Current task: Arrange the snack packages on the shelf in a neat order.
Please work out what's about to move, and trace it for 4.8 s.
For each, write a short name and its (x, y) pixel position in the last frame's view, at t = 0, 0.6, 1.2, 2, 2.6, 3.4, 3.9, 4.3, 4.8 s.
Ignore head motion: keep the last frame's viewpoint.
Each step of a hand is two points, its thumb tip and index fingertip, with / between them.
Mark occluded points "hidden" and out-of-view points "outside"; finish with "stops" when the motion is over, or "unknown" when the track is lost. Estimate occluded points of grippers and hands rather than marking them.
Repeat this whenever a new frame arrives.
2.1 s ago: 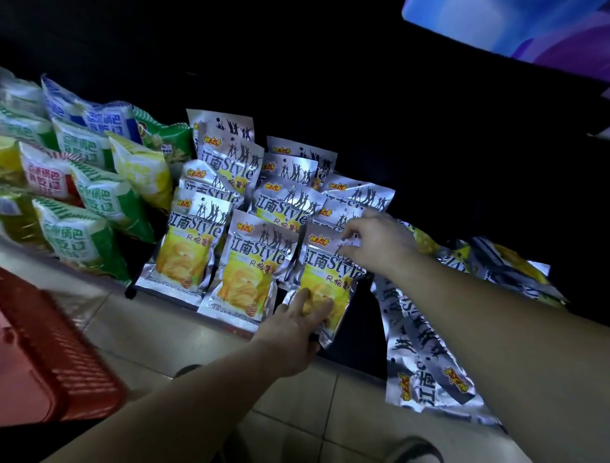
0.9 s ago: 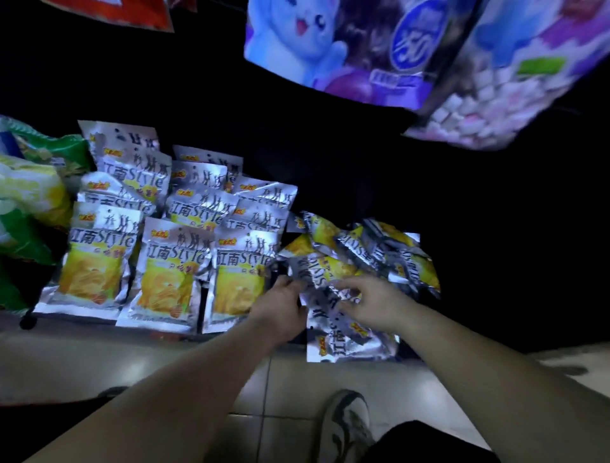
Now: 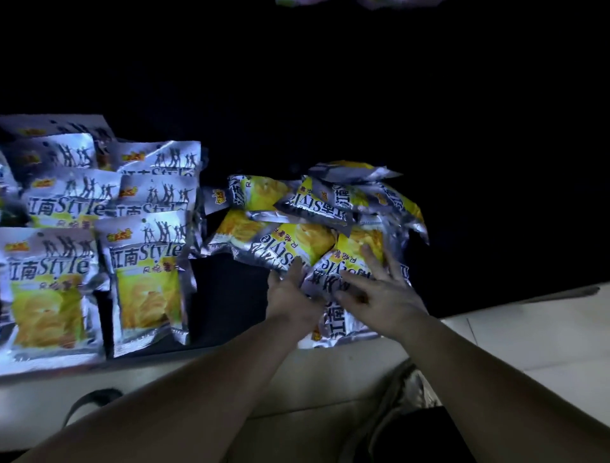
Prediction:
silver and yellow chip packet: (255, 194) (255, 194) (255, 194) (269, 201) (229, 192) (244, 130) stops
silver and yellow chip packet: (236, 232) (235, 231) (237, 227) (248, 236) (248, 236) (248, 236) (249, 229) (229, 226) (212, 197)
silver and yellow chip packet: (291, 245) (296, 245) (282, 251) (293, 271) stops
silver and yellow chip packet: (345, 267) (326, 288) stops
silver and yellow chip packet: (338, 325) (357, 333) stops
left hand: (318, 292)/(300, 256) (266, 251)/(257, 228) (255, 244)/(249, 220) (247, 214)/(241, 222) (182, 163)/(178, 153) (249, 217)/(234, 181) (266, 237)/(246, 214) (225, 233)/(225, 201) (202, 199)/(196, 201)
right hand: (335, 292)/(338, 269) (267, 231)/(282, 218) (252, 224)/(255, 206) (256, 209)/(257, 195) (234, 174)/(234, 114) (259, 166)/(283, 124) (261, 216)/(265, 194) (263, 208)/(262, 192) (249, 206)/(247, 175)

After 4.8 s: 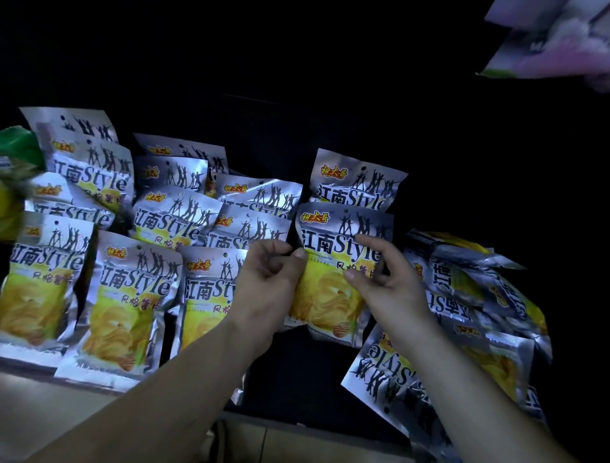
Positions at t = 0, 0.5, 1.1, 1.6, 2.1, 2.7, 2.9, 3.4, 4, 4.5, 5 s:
silver and yellow chip packet: (335, 272) (341, 275) (338, 245) (329, 251) (337, 214) stops
silver and yellow chip packet: (381, 370) (381, 370) (381, 370) (381, 370) (381, 370) (406, 359) (377, 331) (335, 282) (329, 282) (347, 269) (345, 265)
silver and yellow chip packet: hidden hidden hidden hidden (448, 309) (451, 306) (435, 312) stops
left hand: (300, 252)/(293, 251) (310, 256)/(308, 263) (311, 263)/(311, 237) (329, 310)/(338, 271) (370, 322)/(367, 288) (369, 312)/(379, 315) (351, 279)/(358, 286) (314, 245)/(313, 217) (313, 323)/(318, 289) (316, 316)/(304, 309) (298, 306)/(299, 291)
right hand: (346, 269)/(354, 237) (353, 267)/(360, 234) (352, 264)/(358, 226) (350, 262)/(349, 231) (417, 316)/(410, 302) (429, 346)/(442, 305) (418, 328)/(432, 297) (345, 277)/(358, 265) (335, 293)/(345, 269) (371, 286)/(364, 260) (350, 313)/(354, 263)

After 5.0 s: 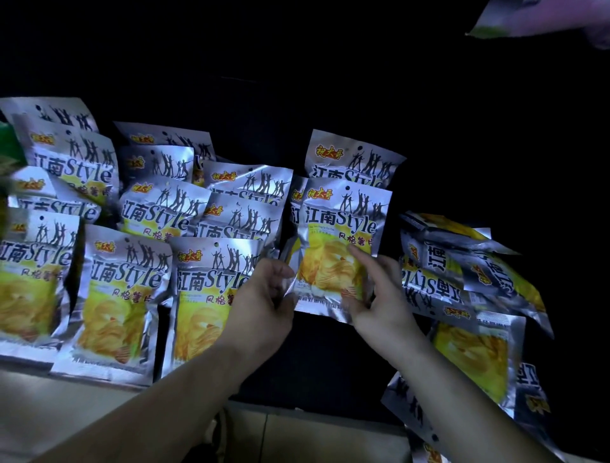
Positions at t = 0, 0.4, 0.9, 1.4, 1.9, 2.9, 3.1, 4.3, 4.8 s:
silver and yellow chip packet: (335, 250) (327, 257) (323, 268) (321, 265) (320, 232) stops
silver and yellow chip packet: (405, 401) (405, 401) (405, 401) (405, 401) (451, 397) (349, 299) (342, 310) (307, 316) (300, 323)
left hand: (292, 294)/(292, 278) (291, 304)/(296, 286) (309, 324)/(317, 296) (354, 324)/(362, 303) (404, 369)/(404, 353) (369, 297)/(369, 244) (340, 277)/(350, 228) (261, 326)/(275, 301) (302, 361)/(307, 301)
right hand: (345, 299)/(347, 248) (329, 313)/(333, 262) (338, 296)/(339, 259) (416, 295)/(419, 276) (448, 339)/(447, 327) (374, 296)/(370, 284) (360, 276)/(376, 272) (321, 312)/(322, 275) (319, 320)/(323, 286)

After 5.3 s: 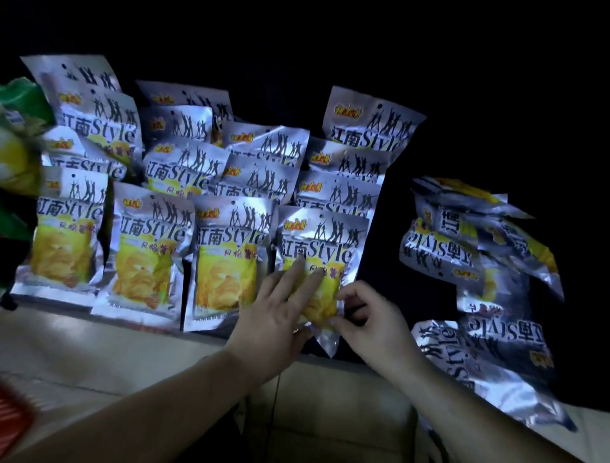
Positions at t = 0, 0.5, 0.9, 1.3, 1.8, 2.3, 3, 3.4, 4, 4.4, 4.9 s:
silver and yellow chip packet: (316, 272) (321, 275) (318, 274) (326, 282) stops
silver and yellow chip packet: (481, 380) (481, 380) (481, 380) (481, 380) (481, 380) (500, 389) (456, 359) (465, 280) (508, 295) (463, 263) (514, 286)
silver and yellow chip packet: (440, 253) (440, 253) (440, 253) (440, 253) (459, 249) (467, 261) (467, 261) hidden hidden hidden (419, 266)
left hand: (314, 329)/(318, 269) (288, 327)/(324, 277) (314, 323)/(334, 273) (385, 313)/(392, 278) (417, 257)/(416, 233) (450, 317)/(472, 302) (451, 299)/(466, 278) (433, 225)/(407, 186) (458, 286)/(470, 270) (427, 259)/(424, 248) (407, 295)/(406, 282)
right hand: (327, 319)/(335, 303) (354, 326)/(343, 283) (348, 319)/(348, 281) (456, 278)/(468, 262) (455, 264)/(450, 232) (462, 291)/(457, 281) (468, 298)/(464, 278) (452, 266)/(489, 267) (513, 271)/(527, 264) (477, 264)/(499, 260) (501, 282)/(530, 282)

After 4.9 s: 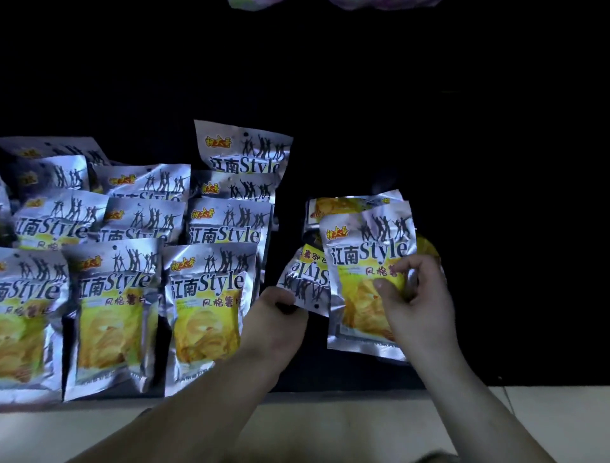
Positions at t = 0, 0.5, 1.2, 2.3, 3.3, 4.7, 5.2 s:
silver and yellow chip packet: (370, 282) (391, 274) (370, 280) (332, 194) (368, 197) (321, 176) (321, 176)
silver and yellow chip packet: (310, 279) (312, 260) (310, 336) (318, 263) (324, 243) (313, 231) (316, 208)
silver and yellow chip packet: hidden hidden hidden hidden (381, 270) (368, 291) (380, 302)
silver and yellow chip packet: hidden hidden hidden (390, 324) (349, 364) (354, 377) (354, 377)
silver and yellow chip packet: (343, 206) (343, 206) hidden hidden (395, 236) stops
left hand: (301, 309)/(299, 297) (312, 265)/(304, 261) (302, 278)/(333, 232) (321, 315)/(336, 256) (323, 284)/(333, 237) (323, 285)/(321, 246) (351, 332)/(348, 310)
right hand: (377, 280)/(395, 275) (398, 272)/(412, 247) (373, 287)/(381, 269) (369, 218)/(381, 194) (356, 292)/(412, 235) (360, 279)/(359, 253) (385, 329)/(399, 290)

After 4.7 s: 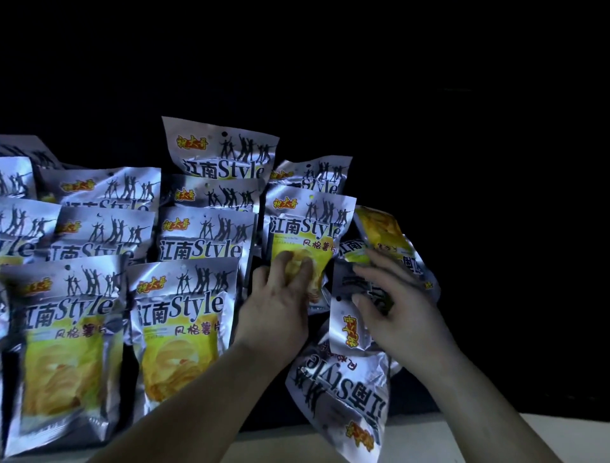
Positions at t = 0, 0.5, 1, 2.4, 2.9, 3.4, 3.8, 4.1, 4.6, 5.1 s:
silver and yellow chip packet: (303, 243) (305, 219) stops
silver and yellow chip packet: (364, 310) (382, 325) (398, 325) (294, 289) (300, 301) (299, 259) stops
silver and yellow chip packet: (343, 396) (343, 396) (343, 396) (350, 388) (376, 394) (384, 393) (420, 333) (346, 314) (325, 310) (294, 342)
left hand: (315, 305)/(311, 259) (346, 356)/(342, 331) (368, 310)/(364, 310) (260, 284)/(251, 300) (302, 338)/(305, 305) (333, 454)/(356, 432) (390, 321)/(386, 332) (339, 291)/(325, 306) (302, 289)/(310, 291) (310, 412)/(326, 329)
right hand: (356, 296)/(353, 267) (385, 354)/(397, 308) (396, 351)/(393, 321) (322, 388)/(334, 313) (378, 367)/(378, 327) (400, 359)/(395, 341) (535, 305)/(545, 287) (344, 418)/(366, 339) (335, 355)/(362, 340) (322, 342)/(325, 336)

